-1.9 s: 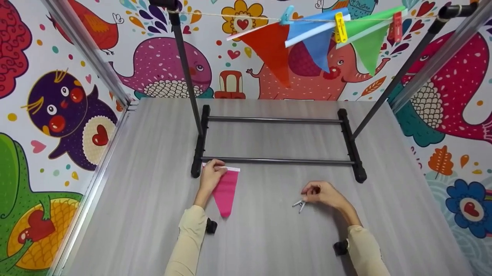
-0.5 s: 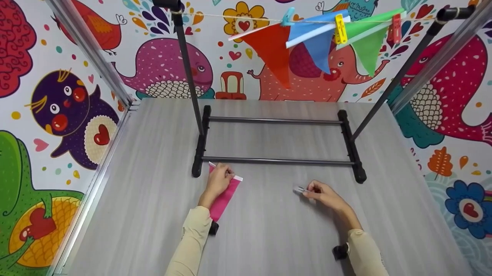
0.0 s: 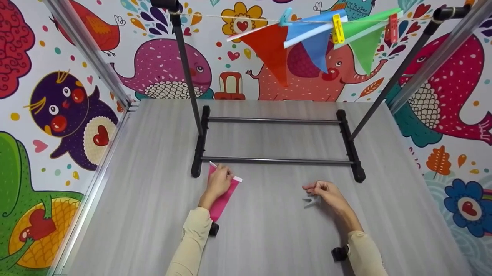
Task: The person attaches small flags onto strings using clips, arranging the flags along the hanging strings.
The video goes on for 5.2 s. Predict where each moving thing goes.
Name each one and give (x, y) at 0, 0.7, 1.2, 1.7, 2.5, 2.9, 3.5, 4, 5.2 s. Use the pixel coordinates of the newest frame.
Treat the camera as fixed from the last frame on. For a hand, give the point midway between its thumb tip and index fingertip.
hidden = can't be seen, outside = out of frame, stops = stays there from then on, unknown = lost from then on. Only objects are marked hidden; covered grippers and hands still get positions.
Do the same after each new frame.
pink triangular flag: (222, 195) (222, 197) (222, 194) (223, 192) (239, 165) (233, 159) (230, 149) (233, 135) (232, 126)
white clothespin: (310, 200) (308, 204) (308, 191) (309, 176) (311, 166) (310, 161) (309, 147) (311, 133) (312, 83)
left hand: (232, 179) (233, 179) (230, 179) (229, 174) (225, 155) (220, 150) (216, 139) (215, 127) (211, 117)
right hand: (313, 195) (304, 213) (306, 188) (311, 178) (310, 169) (311, 165) (313, 151) (316, 139) (317, 85)

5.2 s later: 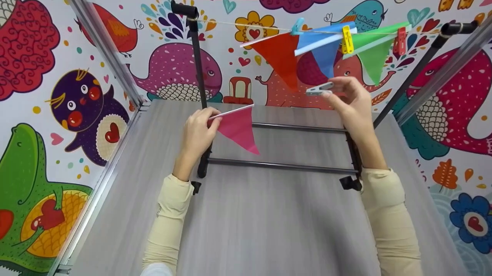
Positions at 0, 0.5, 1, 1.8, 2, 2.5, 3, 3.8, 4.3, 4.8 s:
pink triangular flag: (240, 128) (240, 128) (239, 125) (233, 86) (232, 73) (235, 55) (240, 56) stops
white clothespin: (320, 90) (311, 70) (295, 48) (276, 34) (275, 35) (274, 29) (269, 25) (262, 26) stops
left hand: (220, 119) (221, 120) (220, 118) (211, 80) (209, 67) (212, 43) (219, 35) (223, 30) (225, 29) (227, 32)
right hand: (325, 92) (320, 71) (303, 50) (283, 33) (282, 30) (281, 23) (275, 18) (267, 20) (266, 24) (262, 26)

